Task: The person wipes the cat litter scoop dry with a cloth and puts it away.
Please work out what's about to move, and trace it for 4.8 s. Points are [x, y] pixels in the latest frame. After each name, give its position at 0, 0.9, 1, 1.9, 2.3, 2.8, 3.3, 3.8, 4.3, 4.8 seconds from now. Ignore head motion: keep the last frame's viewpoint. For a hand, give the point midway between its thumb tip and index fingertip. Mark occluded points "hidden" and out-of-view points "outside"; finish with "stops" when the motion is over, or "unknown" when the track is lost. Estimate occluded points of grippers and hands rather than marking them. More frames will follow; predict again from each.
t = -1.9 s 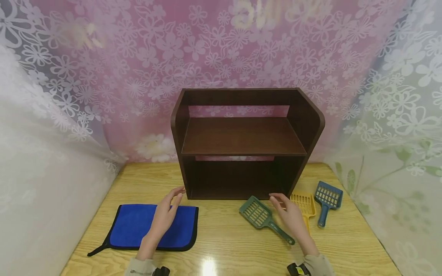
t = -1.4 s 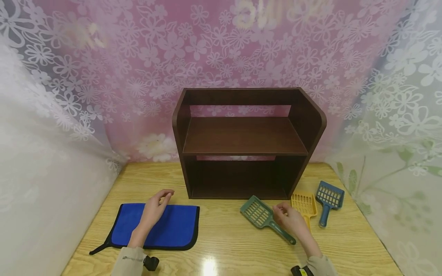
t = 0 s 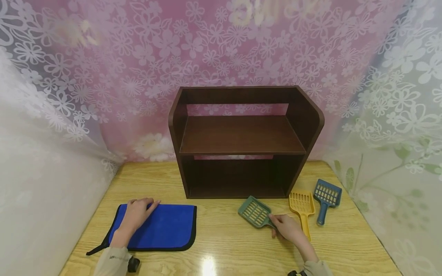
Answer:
blue cloth with black trim: [153, 227] [159, 219] [160, 216] [166, 214] [175, 211] [188, 215] [190, 217] [188, 198] [206, 205] [205, 204]
green litter scoop: [260, 216] [260, 212] [260, 212] [258, 209] [257, 205] [254, 205] [247, 208] [239, 210] stops
left hand: [161, 206] [155, 196] [157, 194] [164, 190] [173, 189] [194, 193] [214, 197] [227, 191] [245, 203] [243, 197]
right hand: [273, 222] [274, 218] [274, 218] [272, 216] [272, 211] [268, 212] [261, 214] [254, 215] [248, 213] [247, 212]

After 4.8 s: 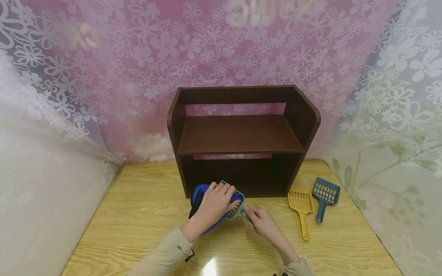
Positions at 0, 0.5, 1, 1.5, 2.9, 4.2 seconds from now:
blue cloth with black trim: [204, 202] [202, 201] [201, 204] [209, 190] [205, 201] [213, 211]
green litter scoop: [238, 210] [237, 209] [237, 204] [241, 202] [237, 202] [235, 199]
left hand: [242, 195] [242, 195] [236, 187] [247, 197] [232, 184] [225, 176]

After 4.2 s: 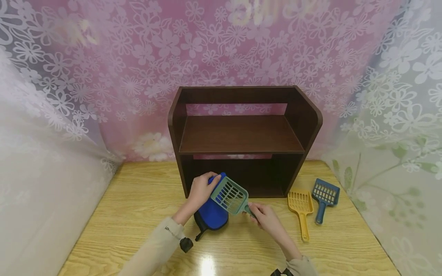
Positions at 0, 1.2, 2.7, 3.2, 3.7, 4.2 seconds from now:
blue cloth with black trim: [213, 211] [241, 220] [205, 210] stops
green litter scoop: [235, 199] [247, 184] [230, 215] [230, 214] [236, 210] [246, 193]
left hand: [225, 176] [234, 190] [241, 193] [238, 194] [224, 185] [219, 184]
right hand: [251, 206] [258, 195] [252, 217] [252, 216] [256, 213] [262, 202]

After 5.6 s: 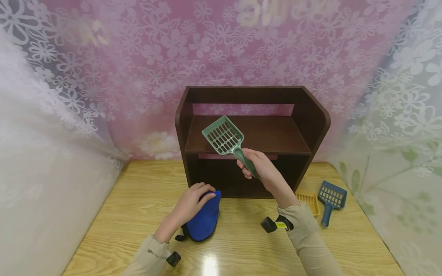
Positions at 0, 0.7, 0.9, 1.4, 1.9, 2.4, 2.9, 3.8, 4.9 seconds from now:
green litter scoop: [228, 141] [216, 126] [215, 127] [210, 127] stops
right hand: [244, 155] [224, 134] [221, 133] [219, 134] [221, 130] [253, 140] [292, 163] [319, 215] [318, 219]

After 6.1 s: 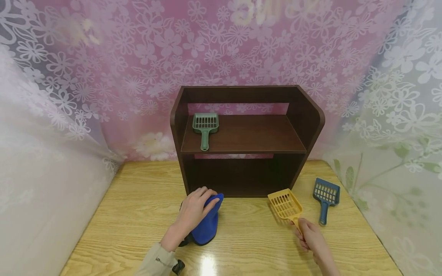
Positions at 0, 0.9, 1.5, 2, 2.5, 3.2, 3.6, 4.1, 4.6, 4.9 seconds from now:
blue cloth with black trim: [207, 222] [204, 208] [207, 189] [205, 190] [201, 202] [217, 185] [212, 183] [208, 203] [213, 210] [211, 206]
yellow litter scoop: [288, 209] [249, 205] [240, 209] [236, 206] [235, 201] [239, 195] [236, 196] [239, 194] [234, 196] [230, 203]
left hand: [223, 198] [227, 184] [247, 193] [241, 193] [232, 186] [237, 204] [228, 192] [220, 175] stops
right hand: [299, 220] [264, 210] [249, 207] [248, 209] [249, 206] [251, 204] [249, 206] [256, 206] [250, 206] [248, 212]

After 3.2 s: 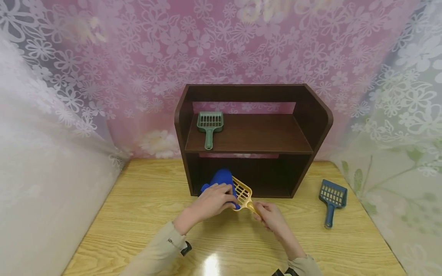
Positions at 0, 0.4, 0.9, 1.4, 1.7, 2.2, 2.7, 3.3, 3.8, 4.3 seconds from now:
blue cloth with black trim: [221, 184] [216, 183] [212, 203] [217, 210] [215, 205] [224, 207] [241, 214] [226, 205] [221, 206] [217, 208]
yellow litter scoop: [242, 197] [239, 198] [242, 195] [237, 197] [233, 204] [242, 191] [245, 183] [243, 193] [243, 197] [241, 203]
left hand: [241, 204] [232, 192] [224, 175] [225, 176] [226, 173] [222, 176] [234, 188] [219, 178] [222, 176] [230, 179]

